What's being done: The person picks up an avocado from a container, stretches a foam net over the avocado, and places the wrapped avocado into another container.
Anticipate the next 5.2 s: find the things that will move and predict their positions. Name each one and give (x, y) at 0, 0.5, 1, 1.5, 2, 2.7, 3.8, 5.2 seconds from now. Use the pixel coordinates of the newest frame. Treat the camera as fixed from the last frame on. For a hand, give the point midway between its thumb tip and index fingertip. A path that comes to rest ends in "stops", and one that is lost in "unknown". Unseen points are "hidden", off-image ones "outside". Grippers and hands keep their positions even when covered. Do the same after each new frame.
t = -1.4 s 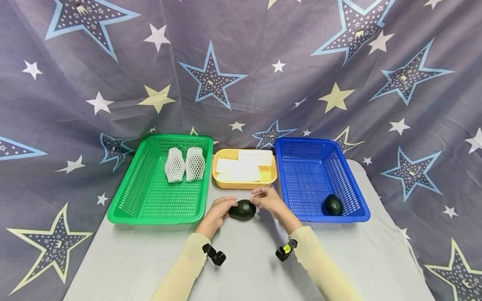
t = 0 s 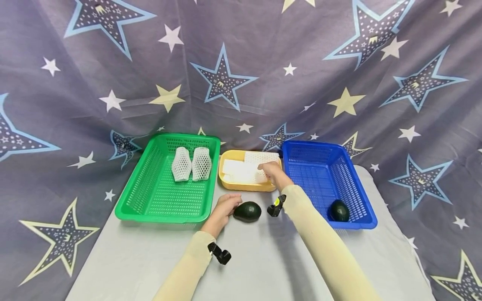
dark green avocado: (248, 212) (247, 218) (247, 222) stops
white foam net sleeve: (249, 176) (249, 176) (247, 176) (249, 175) (253, 171) (257, 170) (260, 183) (255, 192)
left hand: (236, 198) (235, 192) (243, 203) (241, 210) (241, 212) (242, 191) (248, 181) (242, 190)
right hand: (253, 168) (256, 170) (253, 172) (254, 168) (259, 162) (267, 162) (255, 181) (257, 187)

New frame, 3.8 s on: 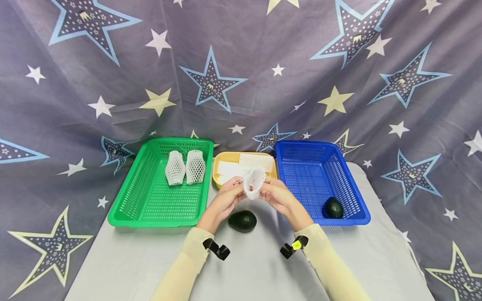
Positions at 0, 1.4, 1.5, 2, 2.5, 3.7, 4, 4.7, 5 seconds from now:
dark green avocado: (242, 221) (242, 221) (242, 221) (242, 221) (242, 221) (252, 223) stops
white foam net sleeve: (254, 183) (249, 193) (248, 194) (235, 206) (230, 211) (248, 206) (250, 207) (251, 207) (255, 205)
left hand: (242, 182) (236, 191) (234, 193) (227, 206) (220, 211) (231, 208) (234, 210) (238, 211) (239, 208)
right hand: (249, 182) (251, 188) (250, 190) (239, 198) (235, 203) (252, 204) (255, 204) stops

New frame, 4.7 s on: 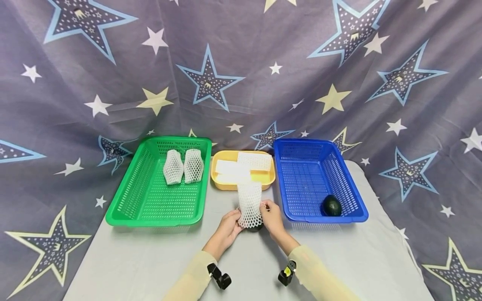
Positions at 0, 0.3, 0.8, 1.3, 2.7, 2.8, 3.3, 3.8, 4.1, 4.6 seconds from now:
dark green avocado: (252, 222) (252, 222) (240, 207) (239, 207) (242, 211) stops
white foam net sleeve: (250, 206) (253, 204) (243, 193) (241, 194) (243, 203) stops
left hand: (236, 209) (237, 207) (227, 194) (225, 194) (225, 202) (224, 202) (223, 204) stops
right hand: (254, 205) (255, 206) (244, 197) (242, 199) (248, 203) stops

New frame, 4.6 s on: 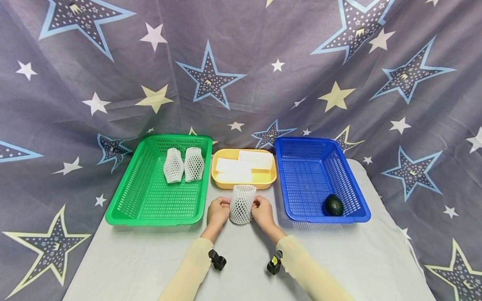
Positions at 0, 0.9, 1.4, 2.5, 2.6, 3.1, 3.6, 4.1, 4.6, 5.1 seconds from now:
dark green avocado: (241, 211) (241, 206) (237, 198) (241, 188) (241, 187) (234, 184) (202, 164) (186, 157) (175, 154) (156, 150)
white foam net sleeve: (242, 205) (242, 202) (237, 194) (242, 183) (241, 182) (234, 179) (202, 160) (186, 153) (175, 149) (156, 146)
left hand: (223, 205) (228, 203) (235, 200) (231, 188) (231, 188) (225, 184) (197, 167) (181, 159) (171, 154) (152, 151)
right hand: (247, 205) (245, 204) (243, 203) (245, 192) (244, 192) (238, 190) (220, 187) (205, 182) (199, 186) (199, 188)

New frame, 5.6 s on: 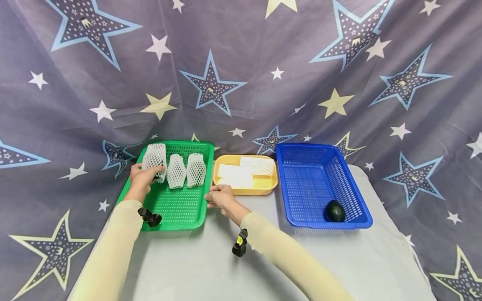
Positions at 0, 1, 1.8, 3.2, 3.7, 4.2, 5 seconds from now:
dark green avocado: (154, 166) (159, 171) (158, 178) stops
white foam net sleeve: (154, 162) (159, 169) (157, 175) stops
left hand: (149, 165) (150, 171) (149, 179) (146, 182) (149, 172) (177, 164) (252, 175)
right hand: (201, 194) (201, 193) (201, 193) (201, 193) (201, 193) (204, 192) (264, 163)

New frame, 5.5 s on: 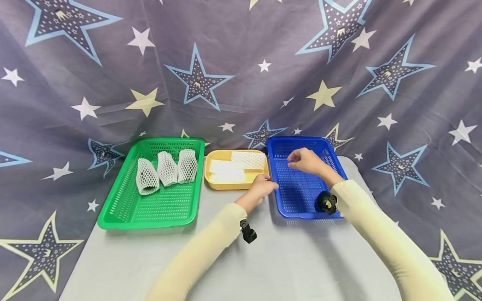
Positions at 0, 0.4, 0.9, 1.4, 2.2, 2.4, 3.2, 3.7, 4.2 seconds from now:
right hand: (281, 163) (297, 168) (309, 180) (316, 185) (314, 190) (313, 191) stops

